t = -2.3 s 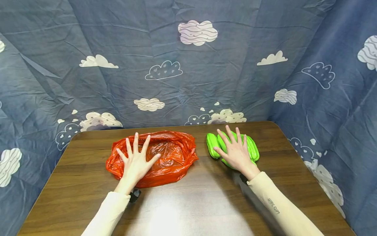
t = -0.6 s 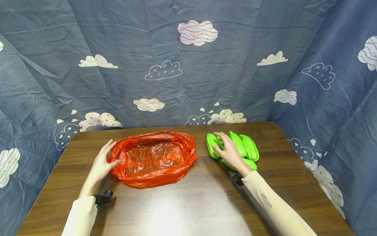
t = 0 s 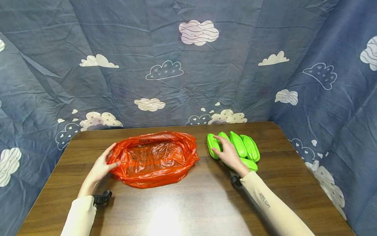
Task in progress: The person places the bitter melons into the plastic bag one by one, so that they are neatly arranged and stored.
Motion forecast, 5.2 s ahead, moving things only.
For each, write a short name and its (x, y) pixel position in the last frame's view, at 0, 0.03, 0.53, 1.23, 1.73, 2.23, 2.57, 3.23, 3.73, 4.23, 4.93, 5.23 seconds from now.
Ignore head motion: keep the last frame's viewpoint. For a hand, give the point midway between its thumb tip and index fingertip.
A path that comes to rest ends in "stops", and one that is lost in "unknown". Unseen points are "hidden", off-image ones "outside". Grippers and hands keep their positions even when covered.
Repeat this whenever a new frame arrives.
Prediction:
green bitter melon: (213, 146) (213, 146) (212, 148) (211, 148) (211, 148) (210, 146) (207, 142) (190, 143) (171, 147) (157, 155) (139, 160) (135, 159)
right hand: (218, 141) (218, 142) (217, 143) (215, 144) (215, 145) (215, 143) (213, 138) (196, 140) (177, 145) (163, 151) (145, 157) (141, 156)

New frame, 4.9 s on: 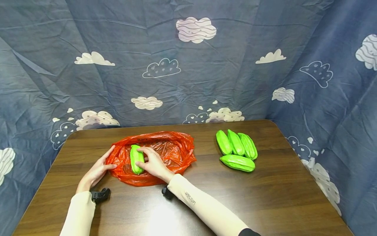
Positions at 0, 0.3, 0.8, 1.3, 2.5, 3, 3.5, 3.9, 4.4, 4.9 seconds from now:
green bitter melon: (137, 159) (133, 159) (127, 161) stops
right hand: (143, 156) (139, 155) (134, 157) (141, 153) (185, 141) (202, 137) (217, 134) (226, 132) (229, 135) (225, 136)

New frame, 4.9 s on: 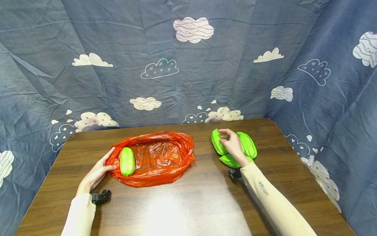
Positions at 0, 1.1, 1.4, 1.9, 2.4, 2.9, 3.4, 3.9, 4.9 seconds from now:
green bitter melon: (219, 142) (213, 144) (213, 143) (207, 141) (197, 139) (185, 143) (174, 147) (166, 151) (150, 158)
right hand: (225, 136) (217, 139) (217, 139) (212, 136) (202, 135) (190, 139) (179, 143) (172, 147) (155, 154)

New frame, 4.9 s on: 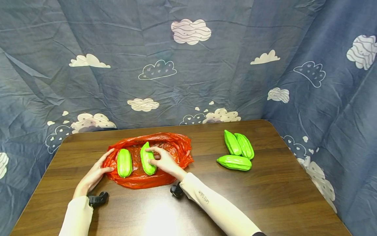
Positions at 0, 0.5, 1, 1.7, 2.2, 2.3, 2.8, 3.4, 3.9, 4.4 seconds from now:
green bitter melon: (148, 159) (142, 161) (138, 161) stops
right hand: (153, 155) (149, 158) (146, 160) (147, 160) (161, 153) (164, 152) (179, 147) (196, 141) (209, 139) (221, 135)

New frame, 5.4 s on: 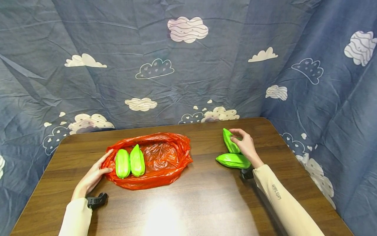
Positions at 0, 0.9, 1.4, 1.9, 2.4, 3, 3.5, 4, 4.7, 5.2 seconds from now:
green bitter melon: (231, 141) (227, 143) (222, 146) (220, 145) (218, 146) (215, 144) (210, 143) (202, 141) (188, 142) (175, 146)
right hand: (235, 134) (235, 138) (228, 140) (222, 141) (219, 141) (218, 138) (213, 137) (206, 135) (192, 137) (179, 142)

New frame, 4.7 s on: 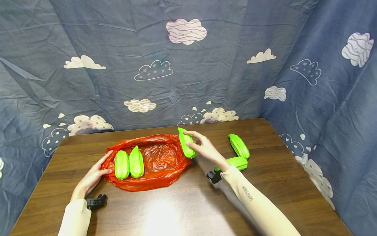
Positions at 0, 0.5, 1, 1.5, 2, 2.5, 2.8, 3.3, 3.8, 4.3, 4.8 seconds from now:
green bitter melon: (187, 144) (174, 147) (164, 154) (158, 158) (153, 160) (151, 161) stops
right hand: (191, 138) (178, 143) (168, 148) (163, 153) (157, 157) (154, 157) (154, 159) (152, 159) (159, 154) (171, 149) (185, 144)

